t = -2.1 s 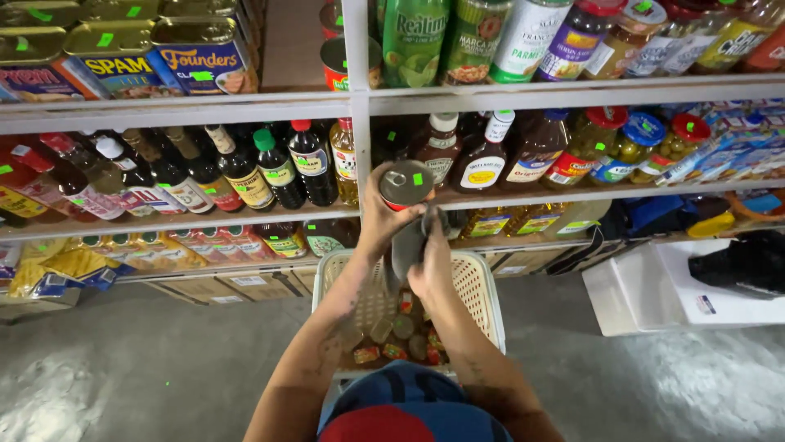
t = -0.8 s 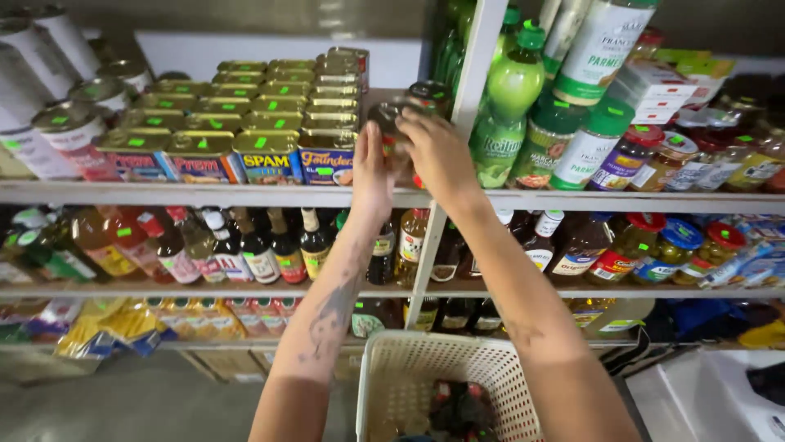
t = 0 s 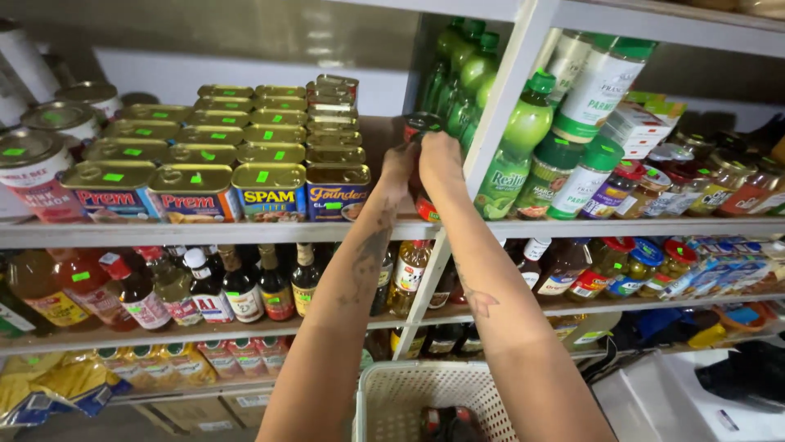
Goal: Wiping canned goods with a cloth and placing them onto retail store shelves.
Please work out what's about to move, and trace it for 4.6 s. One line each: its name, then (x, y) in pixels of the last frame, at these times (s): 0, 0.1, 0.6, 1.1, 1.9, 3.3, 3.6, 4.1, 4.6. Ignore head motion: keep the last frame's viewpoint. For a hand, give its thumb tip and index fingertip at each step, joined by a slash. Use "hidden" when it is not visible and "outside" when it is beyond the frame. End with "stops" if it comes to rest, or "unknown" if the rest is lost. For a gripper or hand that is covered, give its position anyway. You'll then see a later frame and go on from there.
red-labelled pull-tab can: hidden hidden hidden hidden hidden (491, 362) (536, 342) (526, 321) (518, 320)
grey cloth: (451, 426) (451, 426) (451, 426) (451, 426) (443, 417) (510, 368) (540, 366) (577, 330) (581, 313)
left hand: (420, 145)/(418, 146) (417, 145)/(417, 148) (418, 148)/(420, 154) (408, 236)/(415, 236) (413, 435)/outside (497, 376)/(490, 367) (538, 357)/(546, 333) (550, 358)/(521, 290) (543, 353)/(510, 292)
right hand: (434, 143)/(429, 153) (437, 143)/(432, 152) (440, 148)/(436, 155) (450, 312)/(432, 300) (449, 436)/(451, 416) (516, 365)/(514, 357) (546, 345)/(522, 347) (570, 319)/(568, 314) (566, 297)/(579, 282)

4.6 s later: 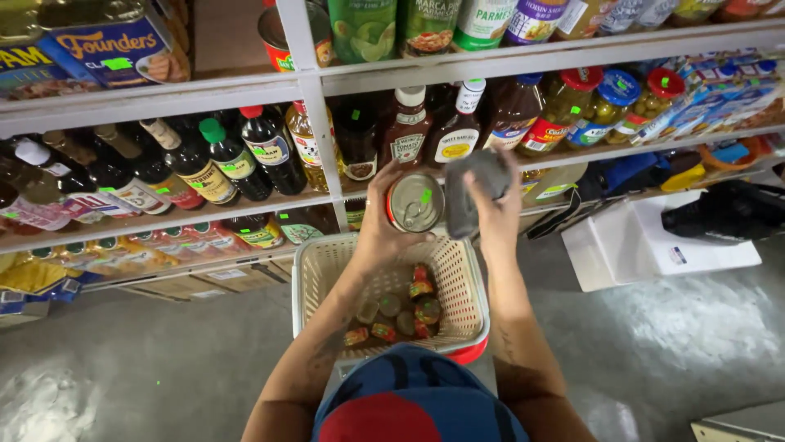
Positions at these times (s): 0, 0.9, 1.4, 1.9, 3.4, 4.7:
red-labelled pull-tab can: (413, 203) (425, 180) (419, 185) (404, 187) (388, 173) (392, 197)
grey cloth: (473, 190) (461, 173) (453, 197) (468, 193) (437, 203) (399, 186)
left hand: (441, 237)/(403, 170) (415, 172)/(440, 172) (442, 204)/(401, 164) (386, 185)/(381, 162) (413, 197)/(377, 148) (417, 225)/(381, 166)
right hand: (464, 170)/(493, 145) (458, 146)/(468, 134) (474, 164)/(481, 145) (466, 172)/(497, 156) (444, 182)/(459, 155) (396, 183)/(399, 168)

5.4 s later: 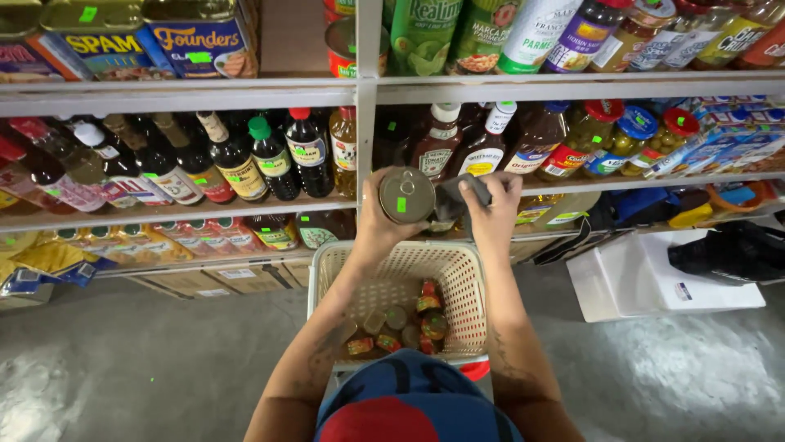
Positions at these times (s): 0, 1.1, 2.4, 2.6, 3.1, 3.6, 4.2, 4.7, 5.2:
red-labelled pull-tab can: (406, 196) (403, 206) (407, 203) (412, 198) (412, 200) (393, 185) (404, 177) stops
grey cloth: (456, 199) (420, 197) (421, 183) (433, 185) (448, 197) (419, 193) (411, 231) (421, 196) (414, 227)
left hand: (431, 229)/(392, 172) (403, 202)/(401, 191) (405, 190)/(398, 190) (427, 206)/(404, 188) (437, 237)/(402, 173) (407, 191)/(384, 174) (432, 199)/(389, 154) (404, 182)/(386, 168) (424, 198)/(382, 158)
right hand: (461, 184)/(477, 184) (425, 215)/(432, 169) (432, 173)/(426, 167) (451, 161)/(443, 159) (453, 174)/(450, 172) (434, 176)/(424, 154) (429, 195)/(420, 196) (458, 166)/(438, 172) (424, 198)/(442, 169)

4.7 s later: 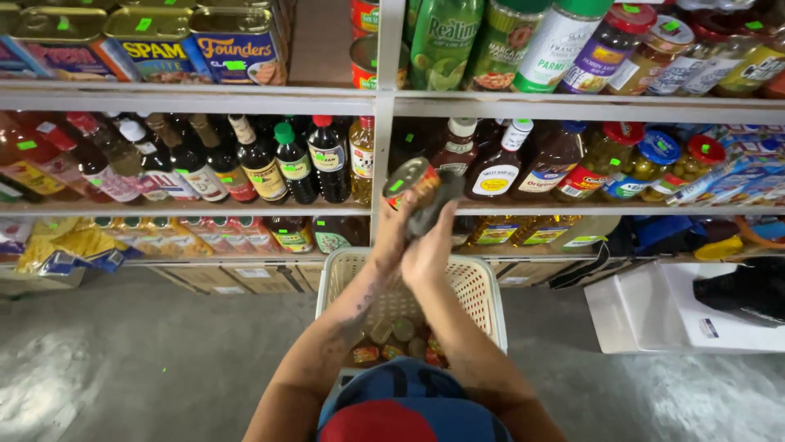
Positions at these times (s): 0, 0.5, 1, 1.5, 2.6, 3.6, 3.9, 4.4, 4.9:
red-labelled pull-tab can: (411, 185) (415, 187) (346, 125) (317, 33) (353, 20) (362, 9) stops
grey cloth: (434, 205) (426, 234) (390, 164) (346, 132) (403, 98) (409, 162) (432, 272) (424, 347) (435, 332)
left hand: (418, 190)/(402, 176) (436, 206)/(399, 166) (371, 153)/(319, 107) (345, 37)/(304, 16) (362, 15)/(359, 5) (338, 110)/(332, 119) (406, 283)/(408, 267) (411, 337)/(408, 348) (399, 318)/(406, 340)
right hand: (472, 178)/(453, 183) (437, 207)/(457, 180) (360, 153)/(392, 116) (320, 132)/(366, 74) (400, 104)/(403, 43) (420, 178)/(414, 160) (422, 275)/(432, 269) (428, 341)/(429, 339) (416, 348)/(421, 330)

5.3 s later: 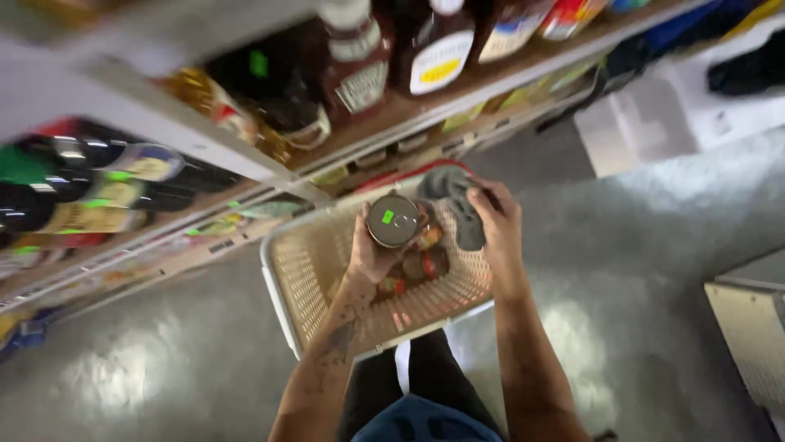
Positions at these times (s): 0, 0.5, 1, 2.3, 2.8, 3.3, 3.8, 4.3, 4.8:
red-labelled pull-tab can: (392, 221) (400, 205) (411, 198) (349, 194) (376, 225) (349, 206) (393, 259) (374, 213) (375, 226)
grey cloth: (456, 203) (433, 164) (456, 196) (417, 276) (413, 232) (450, 225) (425, 181) (423, 256) (401, 228)
left hand: (362, 197)/(395, 194) (363, 181)/(381, 151) (453, 233)/(388, 160) (421, 242)/(298, 152) (407, 249)/(343, 199) (396, 229)/(313, 168) (323, 296)/(383, 195) (433, 255)/(335, 169) (408, 244)/(354, 184)
right hand: (472, 190)/(473, 183) (443, 135)/(447, 123) (498, 143)/(460, 128) (454, 221)/(427, 233) (392, 233)/(406, 221) (455, 219)/(443, 188) (440, 150)/(428, 110) (426, 182)/(404, 182) (367, 214)/(380, 186)

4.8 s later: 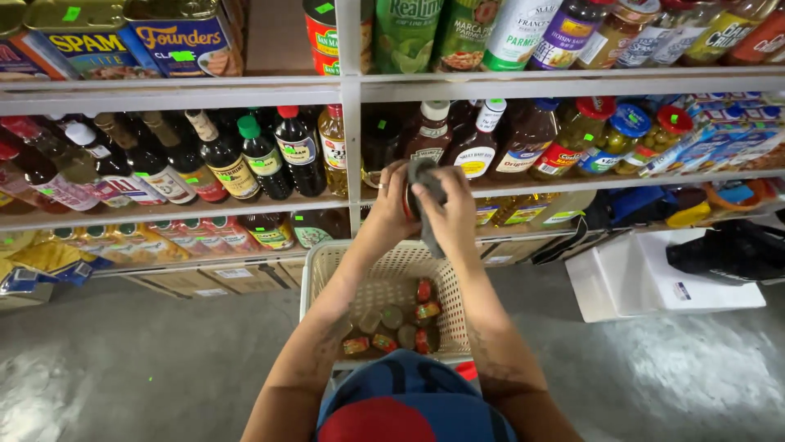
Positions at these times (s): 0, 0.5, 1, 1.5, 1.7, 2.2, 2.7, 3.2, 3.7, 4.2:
red-labelled pull-tab can: (413, 196) (419, 200) (412, 201) (403, 200) (398, 192) (400, 193) (405, 196) (385, 177) (406, 182) (391, 191)
grey cloth: (428, 203) (439, 200) (423, 195) (433, 203) (412, 206) (427, 199) (427, 185) (412, 212) (428, 168) (429, 191)
left hand: (428, 220)/(413, 162) (435, 226)/(420, 168) (437, 228)/(415, 173) (427, 226)/(396, 171) (416, 213)/(388, 165) (413, 217)/(394, 168) (423, 215)/(399, 166) (406, 198)/(370, 153) (392, 163)/(403, 167) (423, 219)/(376, 173)
right hand: (413, 184)/(423, 176) (431, 184)/(443, 182) (412, 190)/(422, 191) (419, 182)/(437, 182) (404, 203)/(417, 202) (416, 193)/(425, 189) (413, 172)/(425, 169) (394, 210)/(406, 203) (450, 154)/(434, 152) (442, 145)/(441, 147)

